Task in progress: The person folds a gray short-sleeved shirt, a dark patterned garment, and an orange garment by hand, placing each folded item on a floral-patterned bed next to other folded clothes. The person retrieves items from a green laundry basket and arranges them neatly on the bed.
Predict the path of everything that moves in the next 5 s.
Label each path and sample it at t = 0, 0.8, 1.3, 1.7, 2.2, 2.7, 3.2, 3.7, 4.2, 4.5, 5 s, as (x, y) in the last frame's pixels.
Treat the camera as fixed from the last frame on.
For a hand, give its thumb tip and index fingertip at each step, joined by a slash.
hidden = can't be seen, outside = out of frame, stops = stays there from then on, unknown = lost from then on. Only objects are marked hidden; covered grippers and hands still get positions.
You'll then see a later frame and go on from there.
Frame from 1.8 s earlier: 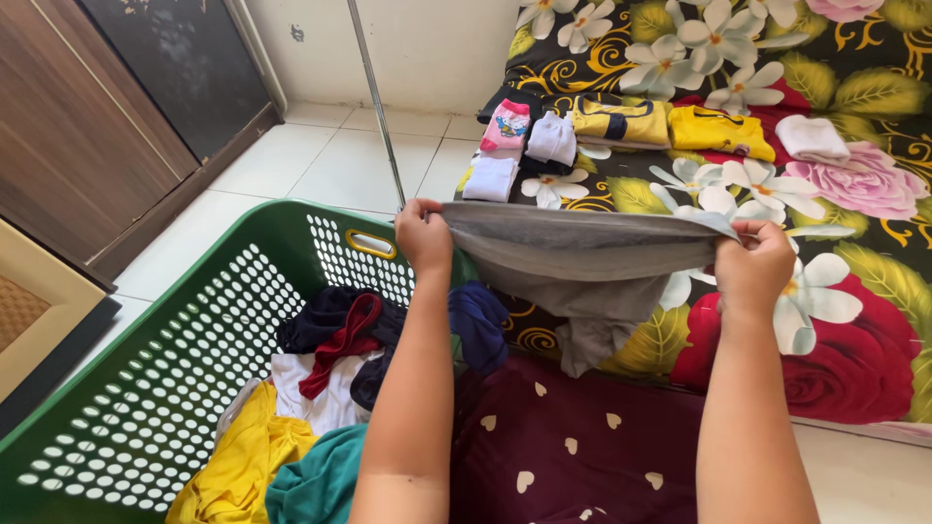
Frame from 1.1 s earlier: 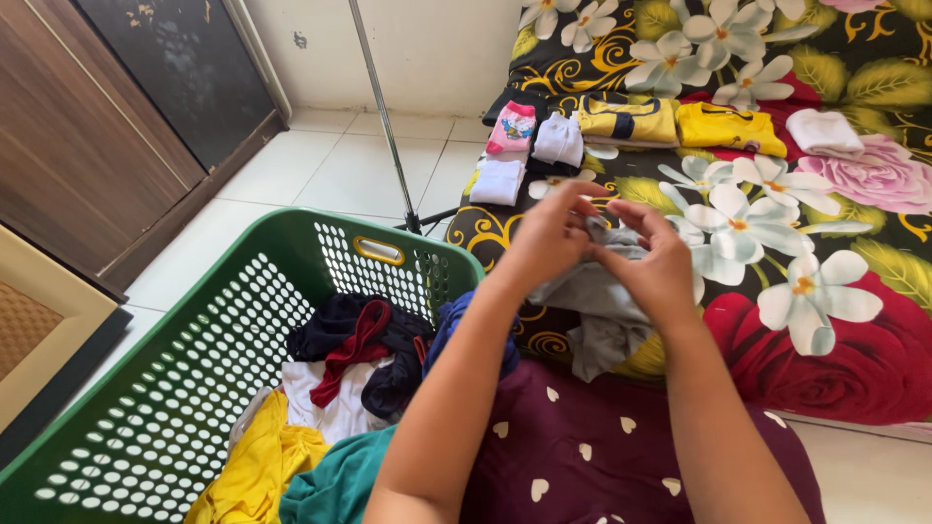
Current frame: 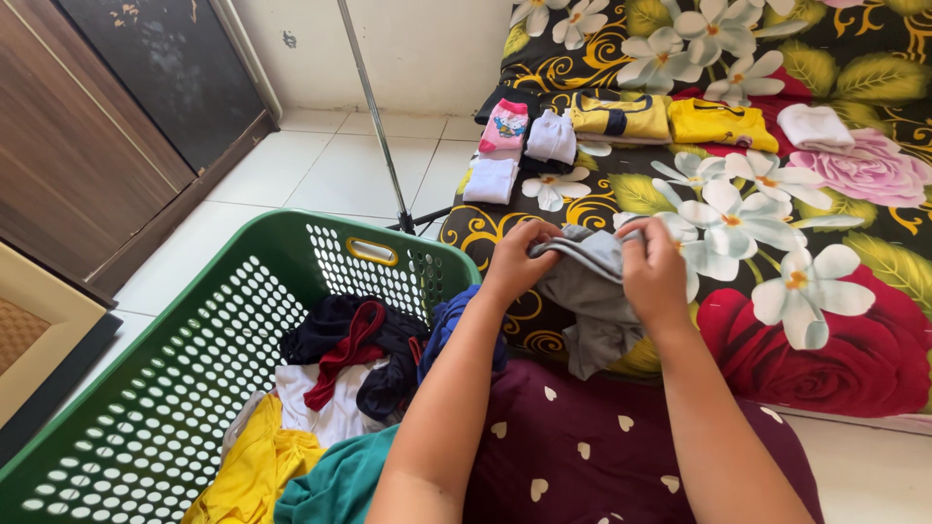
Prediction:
gray short-sleeved polo shirt: (594, 291) (657, 239) (668, 234) (680, 231) (748, 136) (692, 229) (672, 245) (668, 239) (676, 241) stops
left hand: (558, 252)/(557, 235) (554, 211)/(550, 190) (558, 123)/(561, 111) (569, 131)/(562, 117) (594, 140)/(598, 117) (597, 271)/(593, 256) (571, 239)/(560, 241) (567, 237)/(544, 224) (572, 245)/(550, 229) (568, 236)/(548, 229) (539, 234)/(513, 220)
right hand: (629, 239)/(623, 233) (801, 165)/(804, 174) (821, 213)/(829, 198) (866, 157)/(831, 173) (924, 160)/(906, 140) (784, 288)/(771, 272) (686, 289)/(710, 269) (618, 259)/(629, 229) stops

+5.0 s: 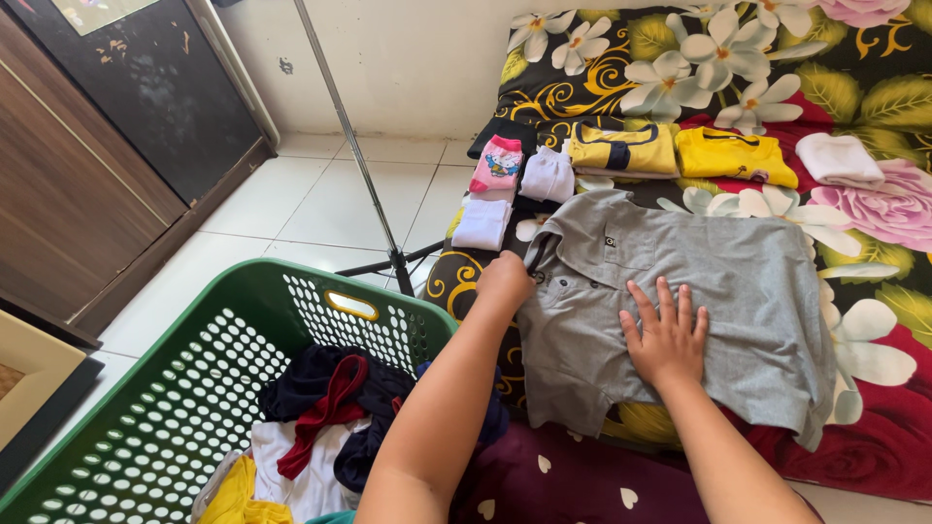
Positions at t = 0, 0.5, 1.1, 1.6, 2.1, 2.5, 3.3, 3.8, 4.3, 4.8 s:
gray short-sleeved polo shirt: (681, 295) (682, 295) (682, 296) (682, 296) (684, 295) (682, 295) (681, 296) (672, 304) (670, 306) (675, 314)
left hand: (533, 283)/(506, 267) (558, 300)/(533, 286) (546, 316)/(530, 302) (544, 292)/(524, 278) (553, 304)/(558, 277) (553, 307)/(558, 274) (553, 307)/(557, 275) (547, 293)/(551, 277) (557, 372)/(560, 354) (585, 423)/(567, 362)
right hand: (623, 317)/(633, 283) (624, 316)/(634, 282) (625, 315)/(635, 281) (624, 316)/(634, 282) (624, 315)/(636, 282) (624, 315)/(635, 282) (623, 315)/(633, 283) (618, 325)/(628, 287) (607, 434)/(569, 380) (592, 394)/(585, 371)

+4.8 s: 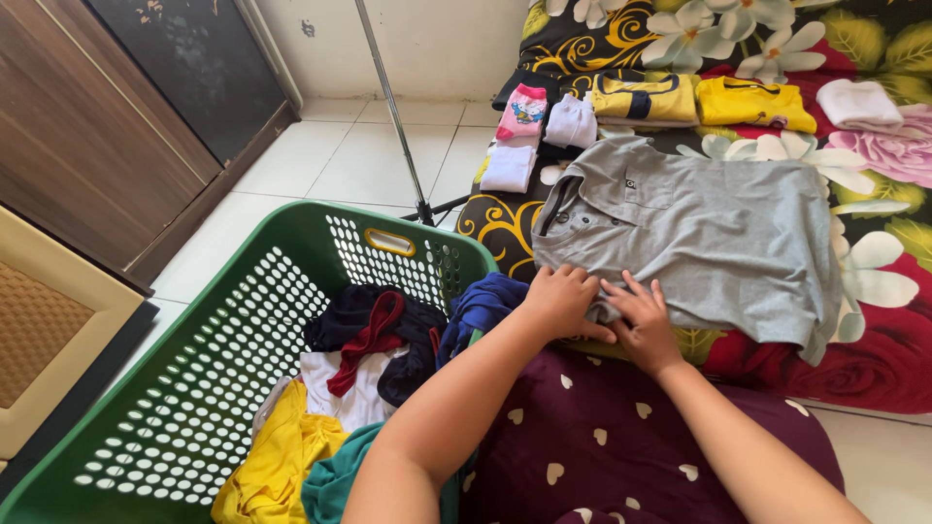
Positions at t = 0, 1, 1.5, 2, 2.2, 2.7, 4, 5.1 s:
gray short-sleeved polo shirt: (692, 240) (687, 243) (680, 238) (684, 240) (682, 238) (680, 250) (693, 263) (692, 273)
left hand: (605, 340)/(589, 288) (610, 311)/(612, 292) (589, 310)/(601, 290) (590, 310)/(603, 288) (580, 310)/(589, 285) (563, 313)/(567, 306) (565, 186)/(558, 176) (523, 181)/(528, 172)
right hand: (610, 319)/(604, 298) (648, 313)/(628, 291) (759, 306)/(725, 273) (831, 337)/(796, 291) (849, 340)/(817, 295) (834, 349)/(806, 336) (801, 229)/(837, 236) (890, 211)/(891, 219)

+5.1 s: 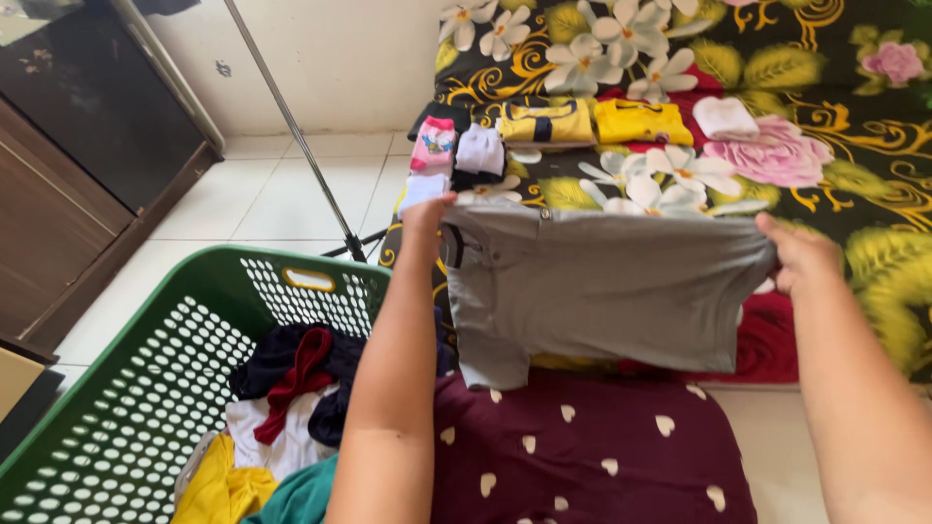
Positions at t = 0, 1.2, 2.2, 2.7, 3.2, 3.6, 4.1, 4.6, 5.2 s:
gray short-sleeved polo shirt: (604, 284) (685, 98) (634, 239) (628, 227) (626, 248) (627, 259) (626, 249) (623, 242) (628, 264)
left hand: (443, 209)/(448, 200) (498, 81)/(493, 65) (490, 265)/(473, 262) (508, 222)/(501, 222) (559, 184)/(564, 174) (563, 163)/(567, 155) (547, 177)/(553, 160) (521, 242)/(529, 234) (509, 262)/(512, 254)
right hand: (759, 215)/(764, 222) (897, 109)/(891, 115) (776, 286)/(783, 292) (744, 260)/(753, 250) (703, 208)/(705, 192) (718, 205)/(709, 194) (728, 210)/(723, 207) (731, 244)/(719, 236) (528, 282)/(534, 242)

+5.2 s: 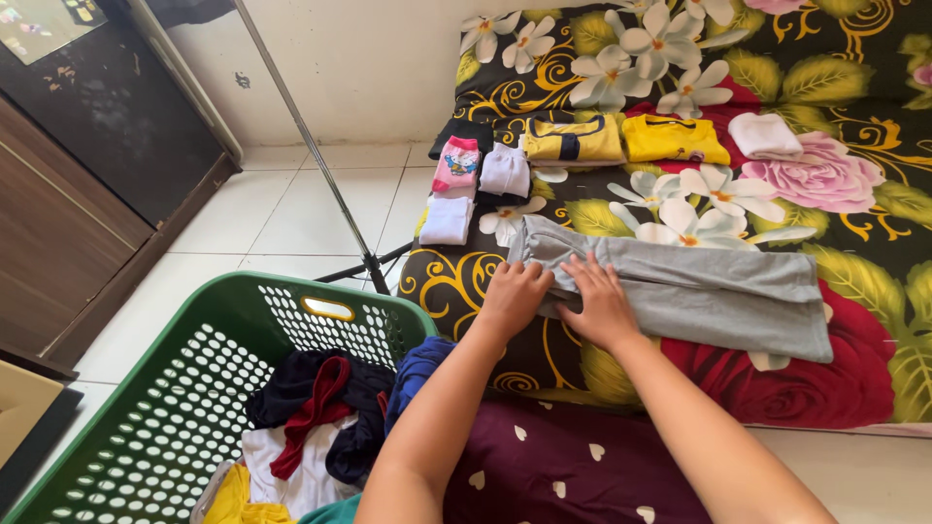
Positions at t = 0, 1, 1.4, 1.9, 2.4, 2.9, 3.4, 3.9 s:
left hand: (539, 289)/(542, 280) (529, 285)/(540, 285) (530, 288)/(540, 287) (533, 289)/(539, 287) (534, 280)/(542, 276) (535, 270)/(531, 256) (528, 274)/(526, 263) (527, 276)/(527, 263)
right hand: (559, 309)/(565, 265) (587, 296)/(569, 271) (586, 298)/(568, 272) (586, 299)/(568, 271) (568, 260)/(565, 242) (549, 271)/(555, 239) (551, 272)/(554, 238) (553, 277)/(554, 240)

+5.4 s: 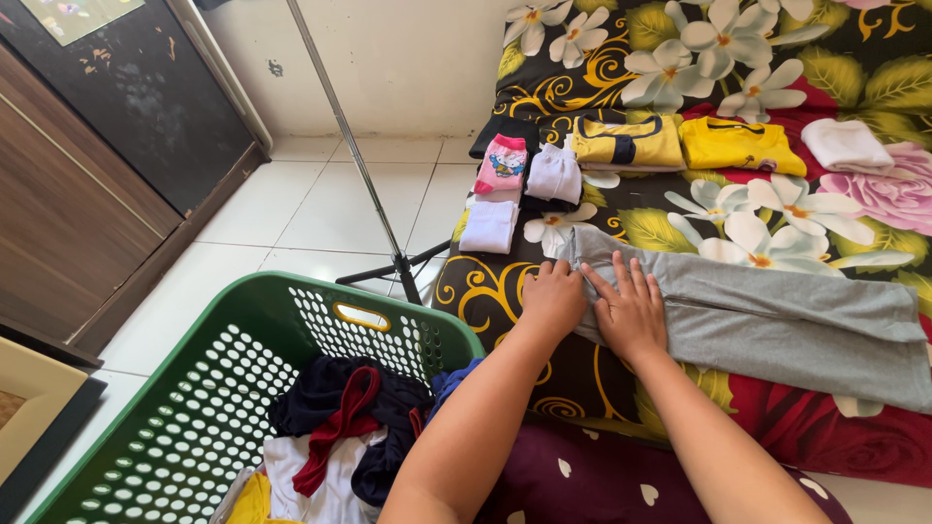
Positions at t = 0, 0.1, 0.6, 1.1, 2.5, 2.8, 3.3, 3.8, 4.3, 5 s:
gray short-sleeved polo shirt: (743, 316) (743, 316) (741, 316) (740, 317) (722, 312) (724, 311) (721, 303) (713, 313) (706, 308) (691, 307)
left hand: (575, 300)/(574, 281) (575, 300)/(574, 281) (574, 300)/(574, 282) (575, 298)/(574, 283) (584, 312)/(541, 279) (583, 309)/(549, 281) (562, 298)/(543, 274) (544, 280)/(539, 263) (601, 318)/(607, 288) (712, 342)/(731, 314)
right hand: (602, 300)/(586, 266) (602, 299)/(586, 265) (600, 300)/(587, 265) (601, 301)/(588, 265) (588, 252)/(595, 222) (584, 247)/(591, 234) (575, 232)/(576, 219) (584, 253)/(583, 214) (700, 302)/(711, 273) (846, 327)/(892, 328)

